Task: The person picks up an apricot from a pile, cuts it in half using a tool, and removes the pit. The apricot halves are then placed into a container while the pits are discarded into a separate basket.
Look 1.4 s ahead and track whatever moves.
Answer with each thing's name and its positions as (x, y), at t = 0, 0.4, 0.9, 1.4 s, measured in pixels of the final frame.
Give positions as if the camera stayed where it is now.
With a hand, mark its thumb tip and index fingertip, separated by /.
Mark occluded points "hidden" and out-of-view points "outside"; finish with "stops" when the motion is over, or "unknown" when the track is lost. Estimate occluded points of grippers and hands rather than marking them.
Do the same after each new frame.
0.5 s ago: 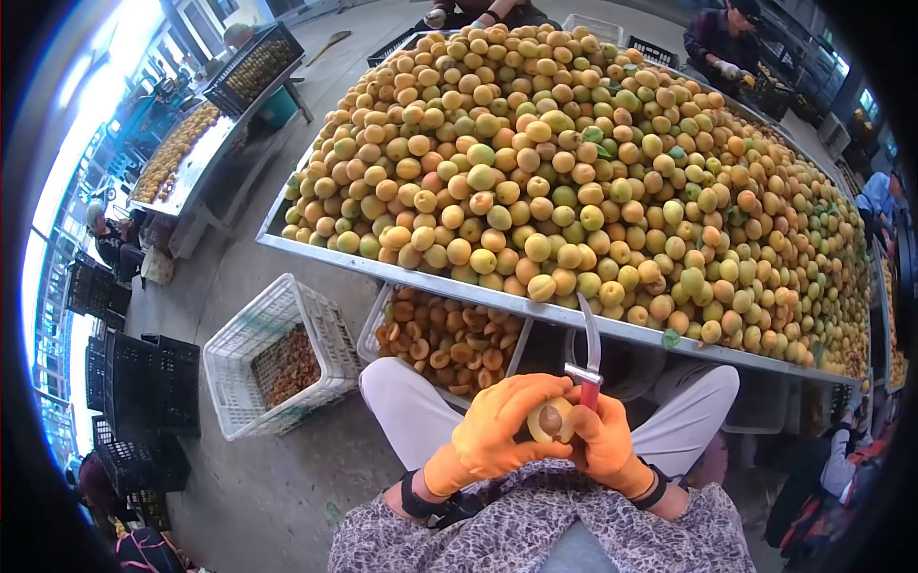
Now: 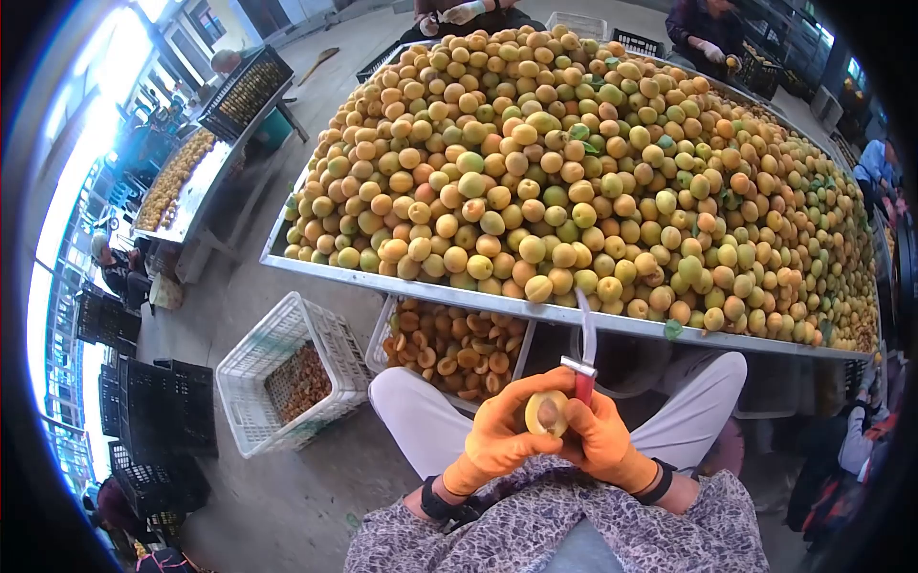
red-handled curved knife: (588, 352) (736, 348) (706, 392) (637, 388)
cut apricot with pit: (546, 414) (547, 420) (562, 426) (568, 428)
left hand: (560, 449)/(557, 380) (524, 378)/(575, 407) (541, 383)/(585, 418) (556, 377)/(576, 413)
right hand: (571, 400)/(553, 399) (699, 384)/(643, 414) (660, 413)/(615, 420) (601, 391)/(592, 413)

